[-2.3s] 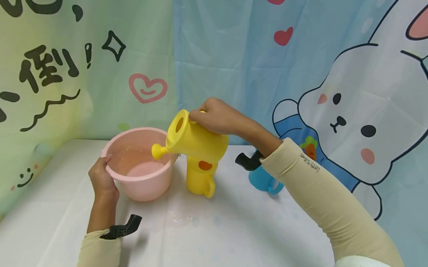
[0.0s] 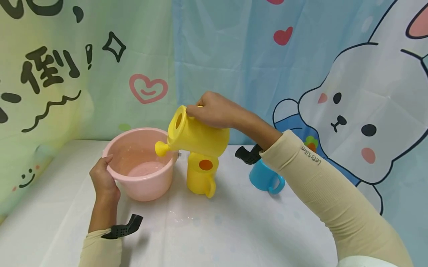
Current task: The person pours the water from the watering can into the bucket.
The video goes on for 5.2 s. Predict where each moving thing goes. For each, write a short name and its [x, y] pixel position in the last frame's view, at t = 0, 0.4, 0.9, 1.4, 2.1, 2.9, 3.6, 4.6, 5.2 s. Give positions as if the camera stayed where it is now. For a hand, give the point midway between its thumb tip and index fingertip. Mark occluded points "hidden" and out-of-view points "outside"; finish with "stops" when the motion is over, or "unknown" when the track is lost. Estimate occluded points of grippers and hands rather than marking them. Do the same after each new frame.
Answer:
right hand: [202, 119] [202, 119] [200, 116] [199, 118] [200, 120] [204, 114] [210, 112] [213, 114] [219, 119]

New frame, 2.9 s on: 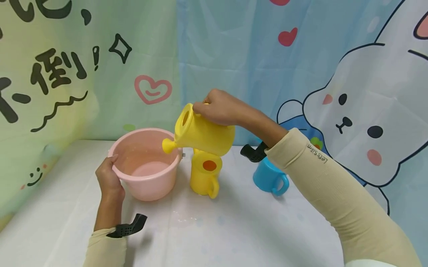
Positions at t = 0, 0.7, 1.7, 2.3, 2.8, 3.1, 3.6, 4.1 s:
yellow watering can: [205, 132] [209, 129] [209, 131] [205, 132] [206, 135] [211, 135] [229, 122] [241, 136]
right hand: [209, 115] [215, 113] [218, 115] [224, 120] [232, 126] [238, 128] [256, 123] [259, 142]

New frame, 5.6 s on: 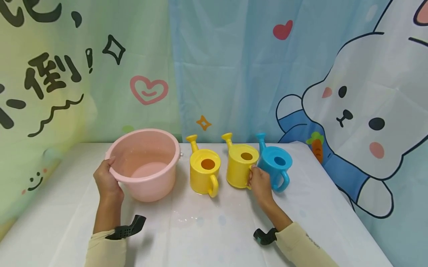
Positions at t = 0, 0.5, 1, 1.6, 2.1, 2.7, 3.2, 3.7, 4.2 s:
blue watering can: [274, 166] [274, 166] [274, 166] [274, 166] [274, 166] [273, 165] [273, 166] [277, 171] [282, 166]
right hand: [256, 170] [257, 177] [257, 176] [282, 159] [307, 159] [286, 172] [286, 176] [297, 178] [305, 174]

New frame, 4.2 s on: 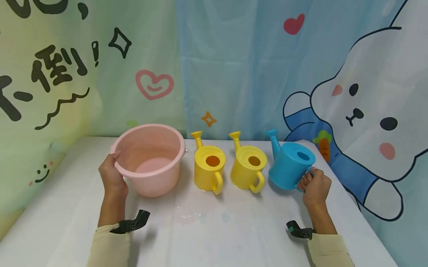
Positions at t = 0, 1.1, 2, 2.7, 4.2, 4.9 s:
blue watering can: [292, 166] [289, 144] [265, 136] [241, 136] [216, 138] [215, 135]
right hand: [312, 173] [319, 146] [296, 128] [271, 125] [234, 121] [230, 116]

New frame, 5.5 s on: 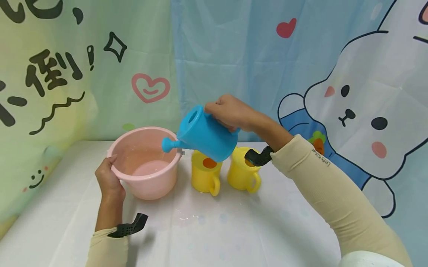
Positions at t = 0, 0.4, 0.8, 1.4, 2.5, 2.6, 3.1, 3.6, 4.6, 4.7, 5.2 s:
blue watering can: [208, 135] [208, 133] [208, 132] [207, 132] [205, 129] [206, 127] [206, 123] [205, 123] [204, 128] stops
right hand: [221, 114] [220, 113] [219, 112] [217, 111] [215, 107] [216, 105] [216, 102] [213, 101] [210, 106] stops

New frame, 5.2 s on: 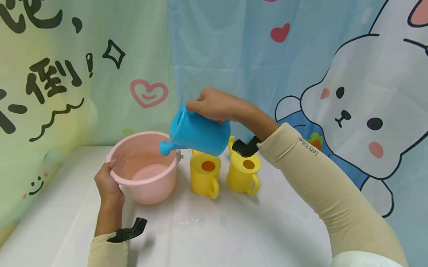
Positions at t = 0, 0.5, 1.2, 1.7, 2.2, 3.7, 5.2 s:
blue watering can: [201, 131] [200, 130] [201, 130] [199, 129] [195, 132] [203, 137] [235, 131]
right hand: [205, 109] [205, 110] [205, 109] [202, 110] [198, 113] [214, 116] [265, 127]

